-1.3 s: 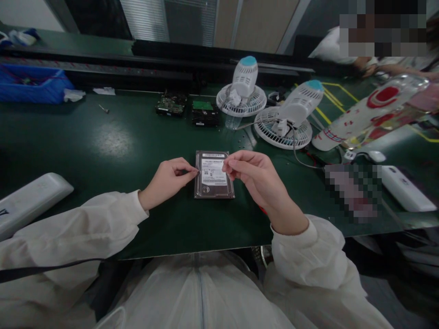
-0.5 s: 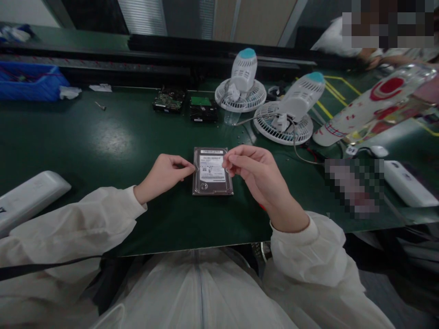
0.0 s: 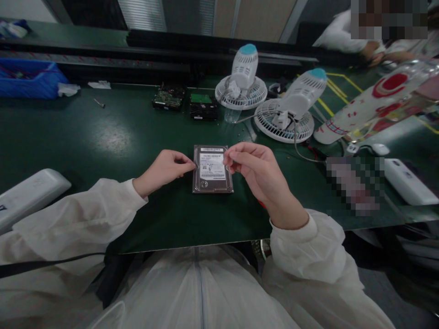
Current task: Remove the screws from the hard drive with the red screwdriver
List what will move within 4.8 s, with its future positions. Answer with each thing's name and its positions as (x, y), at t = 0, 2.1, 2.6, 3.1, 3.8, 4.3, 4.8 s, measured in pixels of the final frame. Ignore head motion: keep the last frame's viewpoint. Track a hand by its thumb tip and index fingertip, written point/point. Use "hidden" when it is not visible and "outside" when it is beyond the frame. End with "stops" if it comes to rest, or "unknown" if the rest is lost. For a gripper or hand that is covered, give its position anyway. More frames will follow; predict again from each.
red and black screwdriver: (263, 206) (249, 42) (198, 100) (193, 101) (201, 106) (203, 102) (203, 103)
right hand: (228, 153)/(226, 157) (207, 62)/outside (197, 100)/(196, 75) (195, 105)/(193, 77) (204, 98)/(198, 82) (194, 103)/(199, 92) (203, 108)/(194, 86)

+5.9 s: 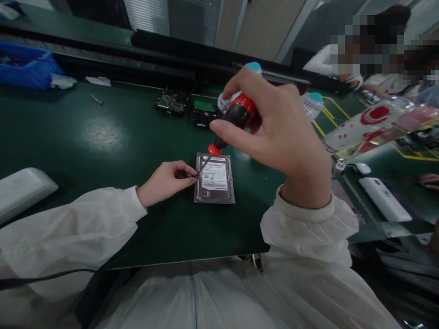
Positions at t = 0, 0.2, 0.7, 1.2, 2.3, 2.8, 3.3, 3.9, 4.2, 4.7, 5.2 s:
red and black screwdriver: (230, 121) (228, 127) (227, 126) (233, 122) (230, 128) (226, 127) (228, 134) (230, 127) (232, 134) (224, 129) (229, 128)
right hand: (218, 125)/(226, 111) (223, 134)/(221, 114) (216, 132)/(214, 107) (217, 119)/(225, 107) (233, 137)/(216, 106) (219, 123)/(215, 101) (219, 114)/(222, 110) (223, 123)/(226, 118) (213, 117)/(237, 124) (236, 137)/(215, 111) (220, 121)/(223, 112)

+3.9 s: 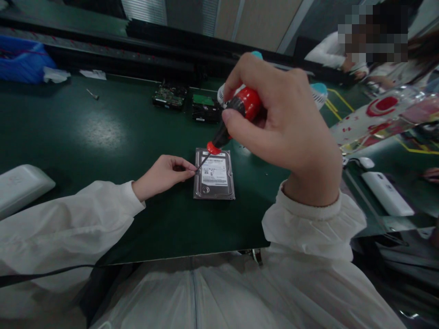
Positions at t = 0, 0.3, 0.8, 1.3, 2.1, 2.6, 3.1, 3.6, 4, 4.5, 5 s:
red and black screwdriver: (229, 119) (231, 126) (223, 120) (228, 120) (228, 123) (223, 122) (225, 124) (229, 126) (230, 124) (235, 127) (236, 124)
right hand: (221, 114)/(225, 109) (210, 107)/(236, 115) (235, 129)/(212, 101) (218, 112)/(222, 103) (216, 109)/(227, 101) (228, 109)/(213, 85) (222, 107)/(216, 100) (219, 113)/(231, 117) (225, 122)/(221, 107) (227, 114)/(234, 97) (228, 126)/(228, 103)

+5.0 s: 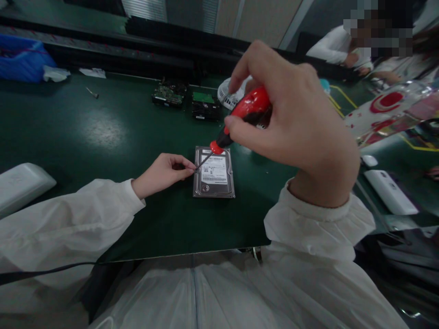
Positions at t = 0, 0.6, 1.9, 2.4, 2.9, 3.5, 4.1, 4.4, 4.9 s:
red and black screwdriver: (235, 121) (237, 120) (229, 121) (234, 119) (232, 120) (229, 121) (224, 129) stops
right hand: (227, 123)/(228, 99) (220, 115)/(235, 102) (225, 131)/(213, 99) (215, 120)/(223, 102) (216, 123)/(219, 112) (212, 126)/(211, 98) (215, 144)/(209, 127) (216, 140)/(209, 125) (220, 139)/(211, 127)

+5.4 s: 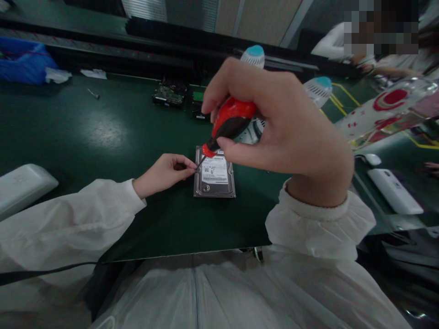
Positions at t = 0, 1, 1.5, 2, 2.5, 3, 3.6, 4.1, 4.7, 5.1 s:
right hand: (216, 141)/(209, 123) (217, 138)/(208, 118) (214, 141)/(209, 128) (214, 133)/(209, 123) (213, 133)/(203, 119) (225, 141)/(204, 122) (217, 133)/(207, 104) (221, 140)/(202, 101) (211, 119)/(209, 116) (216, 122)/(207, 110)

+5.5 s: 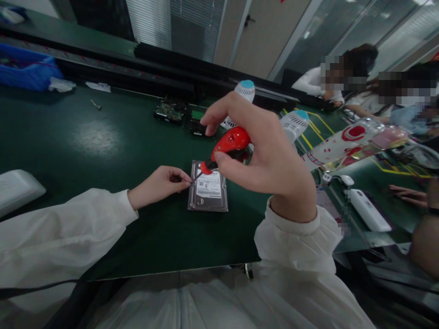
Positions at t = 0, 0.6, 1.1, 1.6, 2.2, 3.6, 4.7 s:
red and black screwdriver: (220, 153) (221, 150) (224, 151) (224, 148) (224, 154) (223, 145) (231, 150)
right hand: (218, 153)/(207, 138) (205, 151)/(207, 129) (222, 153)/(213, 133) (209, 151)/(209, 126) (222, 158)/(210, 128) (210, 148)/(212, 133) (212, 145)/(215, 131)

